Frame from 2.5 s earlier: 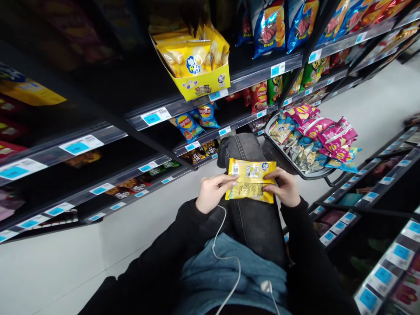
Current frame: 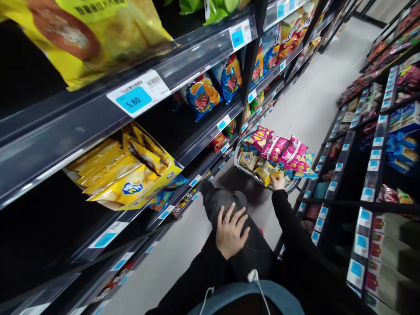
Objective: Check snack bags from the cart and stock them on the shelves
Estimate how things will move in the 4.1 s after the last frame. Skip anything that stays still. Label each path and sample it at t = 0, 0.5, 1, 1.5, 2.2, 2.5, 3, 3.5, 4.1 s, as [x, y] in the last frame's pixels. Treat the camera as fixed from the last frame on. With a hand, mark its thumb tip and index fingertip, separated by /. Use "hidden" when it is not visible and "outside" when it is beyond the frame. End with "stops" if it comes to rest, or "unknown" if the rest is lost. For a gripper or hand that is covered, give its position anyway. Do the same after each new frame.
small yellow snack bag: [266, 174] [260, 164] [285, 187] [289, 177] [289, 177] [287, 180] stops
small yellow snack bag: hidden hidden hidden hidden hidden hidden hidden [107, 209] [249, 298]
left hand: [248, 227]/[249, 218] [248, 223]/[251, 216] [248, 223]/[252, 216] [252, 221]/[255, 216] [253, 223]/[256, 217] [254, 223]/[258, 218] [135, 171]/[129, 159] [89, 207]/[102, 201] outside/[223, 287]
right hand: [270, 172]/[270, 175] [256, 170]/[257, 168] [282, 195]/[281, 194] [288, 179]/[289, 178] [289, 180]/[284, 180] [290, 190]/[284, 193] unknown

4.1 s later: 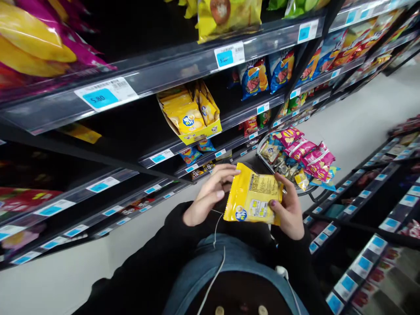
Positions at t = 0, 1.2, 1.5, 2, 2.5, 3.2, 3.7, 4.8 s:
small yellow snack bag: [254, 196] [259, 192] [261, 194] [256, 202] [255, 173] [253, 181] [248, 183] [248, 185]
left hand: [228, 192]/[242, 177] [246, 190]/[243, 190] [247, 190]/[247, 185] [264, 182]/[262, 178] [248, 184]/[242, 163] [245, 183]/[249, 179] [240, 179]/[239, 182] [241, 178]/[234, 183]
right hand: [269, 200]/[273, 176] [273, 202]/[276, 208] [275, 204]/[276, 206] [274, 203]/[271, 176] [269, 184]/[280, 172] [271, 184]/[269, 184] [261, 182]/[262, 186] [258, 182]/[263, 188]

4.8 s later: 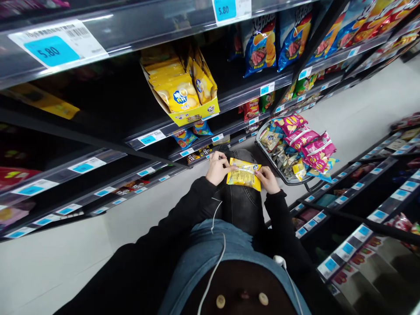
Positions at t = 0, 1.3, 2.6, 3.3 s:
small yellow snack bag: [244, 174] [250, 193] [261, 183] hidden
left hand: [237, 166]/[229, 171] [236, 187]/[234, 187] [250, 187]/[247, 183] [255, 174]/[253, 175]
right hand: [255, 172]/[259, 177] [266, 191]/[268, 197] [285, 183]/[280, 186] unknown

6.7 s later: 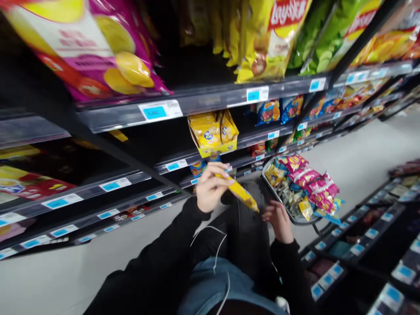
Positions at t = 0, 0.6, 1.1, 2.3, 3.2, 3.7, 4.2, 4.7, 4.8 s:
small yellow snack bag: [238, 190] [263, 217] [268, 220] [266, 219] [260, 220] [257, 204] stops
left hand: [232, 181]/[234, 187] [249, 212]/[255, 206] [263, 222]/[259, 218] [263, 222]/[266, 221] [269, 208]/[268, 198] [254, 210]/[249, 194] [251, 204]/[251, 202] [249, 196]/[246, 199] [249, 195]/[246, 199]
right hand: [278, 207]/[270, 205] [279, 224]/[279, 212] [281, 232]/[287, 233] [277, 226]/[272, 226] [273, 214]/[273, 205] [267, 211]/[271, 210] [267, 206]/[262, 205] [265, 203]/[263, 204] [265, 202]/[263, 203]

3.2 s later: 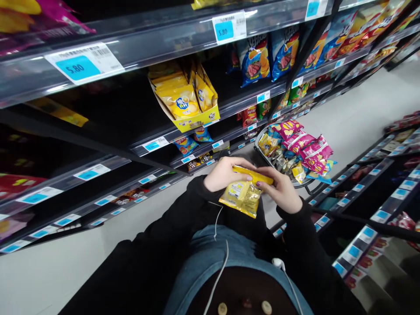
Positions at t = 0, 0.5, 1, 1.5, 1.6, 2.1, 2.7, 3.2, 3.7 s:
small yellow snack bag: [245, 190] [245, 174] [244, 175] [243, 174] [243, 174] [242, 174] [246, 179] [255, 189] [253, 188]
left hand: [253, 177]/[253, 167] [241, 180]/[236, 166] [238, 175]/[238, 173] [236, 167]/[233, 171] [236, 166]/[234, 170] [232, 169]/[230, 167] [237, 172]/[234, 175] [239, 184]/[235, 186] [230, 178]/[234, 179]
right hand: [258, 183]/[258, 173] [255, 179]/[260, 178] [256, 175]/[251, 174] [254, 172]/[252, 174] [254, 171]/[252, 173] [253, 169]/[256, 174] [260, 176]/[259, 177] [272, 184]/[271, 191] [279, 195]/[270, 191]

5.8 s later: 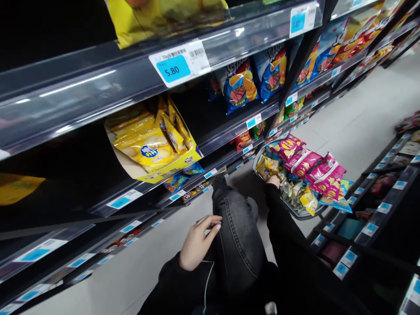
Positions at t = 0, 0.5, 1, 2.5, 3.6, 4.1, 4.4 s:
small yellow snack bag: [146, 149] [145, 153] [132, 160] [236, 250] [224, 270] [238, 244] [240, 249]
left hand: [218, 224]/[221, 221] [150, 168]/[145, 152] [94, 178]/[107, 183] [221, 303]/[216, 263] outside/[194, 306] [214, 287]/[204, 239] [220, 309]/[220, 261]

